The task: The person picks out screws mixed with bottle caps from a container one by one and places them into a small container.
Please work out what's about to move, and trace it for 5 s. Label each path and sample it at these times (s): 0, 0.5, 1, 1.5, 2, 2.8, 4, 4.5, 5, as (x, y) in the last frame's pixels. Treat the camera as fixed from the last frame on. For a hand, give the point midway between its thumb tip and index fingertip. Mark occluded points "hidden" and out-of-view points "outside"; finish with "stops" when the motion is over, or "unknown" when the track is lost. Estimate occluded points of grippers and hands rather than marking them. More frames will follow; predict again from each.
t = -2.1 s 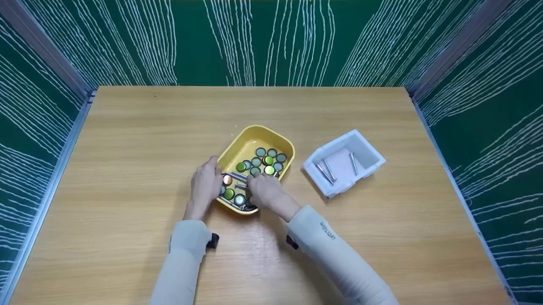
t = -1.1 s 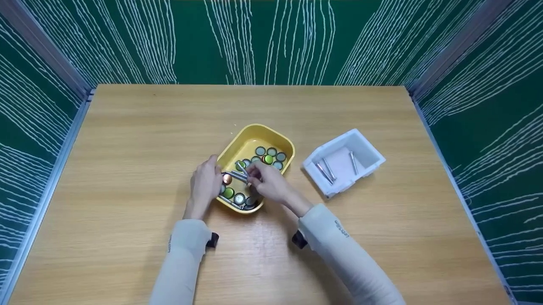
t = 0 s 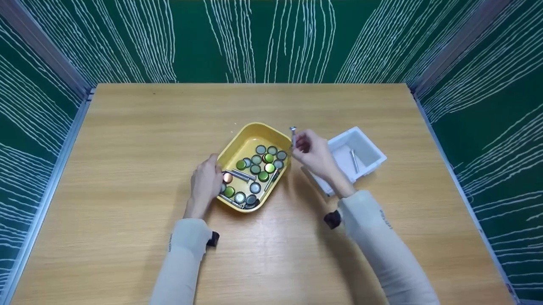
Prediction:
silver screw: (294, 137) (329, 137) (341, 149) (339, 155) (336, 161) hidden (339, 166) stops
right hand: (304, 145) (339, 142) (355, 155) (354, 162) (351, 166) (345, 145) (284, 165) (280, 175) (276, 176)

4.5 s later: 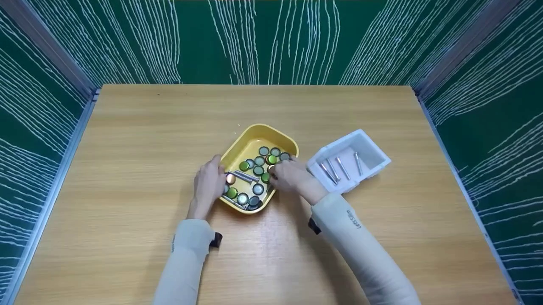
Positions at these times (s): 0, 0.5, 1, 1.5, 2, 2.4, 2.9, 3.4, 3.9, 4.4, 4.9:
silver screw: (270, 188) hidden hidden hidden hidden hidden (268, 179) (266, 162) (283, 142) (326, 129) (353, 135)
right hand: (283, 177) (279, 178) (280, 179) (281, 184) (280, 183) (289, 179) (287, 177) (281, 166) (296, 150) (337, 137) (364, 140)

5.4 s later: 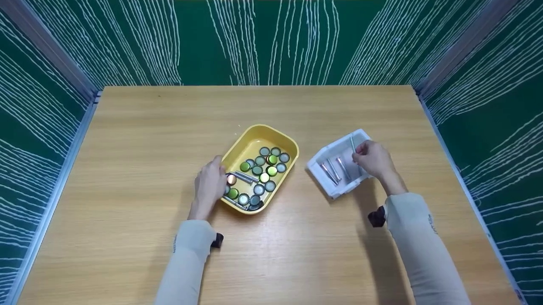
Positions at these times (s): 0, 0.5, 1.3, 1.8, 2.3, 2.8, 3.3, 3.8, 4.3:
silver screw: (353, 146) (349, 155) hidden hidden (348, 162) stops
right hand: (366, 153) (365, 161) (363, 157) (344, 137) (301, 151) (272, 173) (264, 180) (271, 184) (272, 180)

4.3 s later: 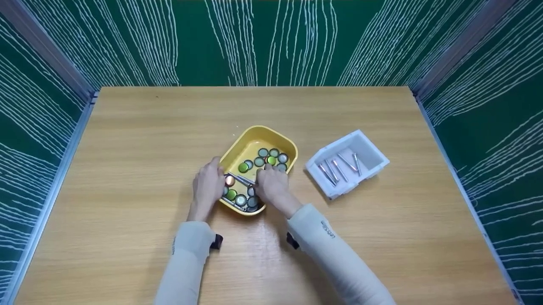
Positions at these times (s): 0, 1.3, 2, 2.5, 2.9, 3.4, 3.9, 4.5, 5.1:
silver screw: (245, 180) (247, 176) (264, 150) (315, 134) (345, 135) (351, 146) (347, 153) (343, 159) hidden
right hand: (270, 181) (267, 180) (279, 156) (325, 140) (356, 141) (364, 153) (361, 161) (357, 167) (356, 149)

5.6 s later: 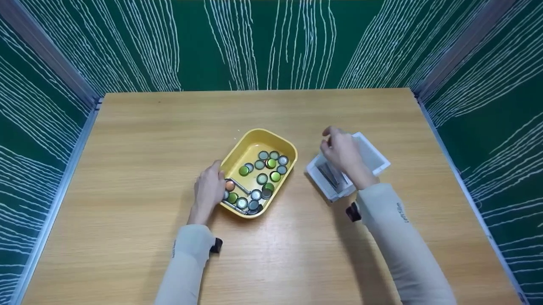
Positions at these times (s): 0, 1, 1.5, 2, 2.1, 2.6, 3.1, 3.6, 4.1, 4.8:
silver screw: (240, 187) (240, 187) (240, 187) (239, 186) (239, 186) (242, 189) (242, 187) (245, 175) (257, 153) (310, 132)
right hand: (334, 137) (262, 176) (256, 187) (259, 191) (262, 191) (266, 191) (266, 191) (262, 177) (274, 158) (323, 139)

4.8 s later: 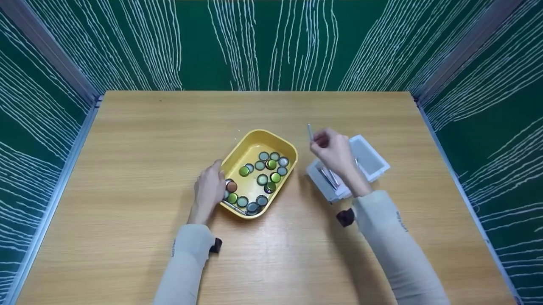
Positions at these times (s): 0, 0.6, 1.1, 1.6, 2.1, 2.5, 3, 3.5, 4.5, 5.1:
silver screw: (311, 134) (334, 141) (339, 157) (338, 160) (335, 168) (335, 170) (335, 171) stops
right hand: (324, 140) (346, 147) (354, 161) (352, 167) (350, 173) (351, 176) (349, 171) (329, 161) (258, 194) (250, 205)

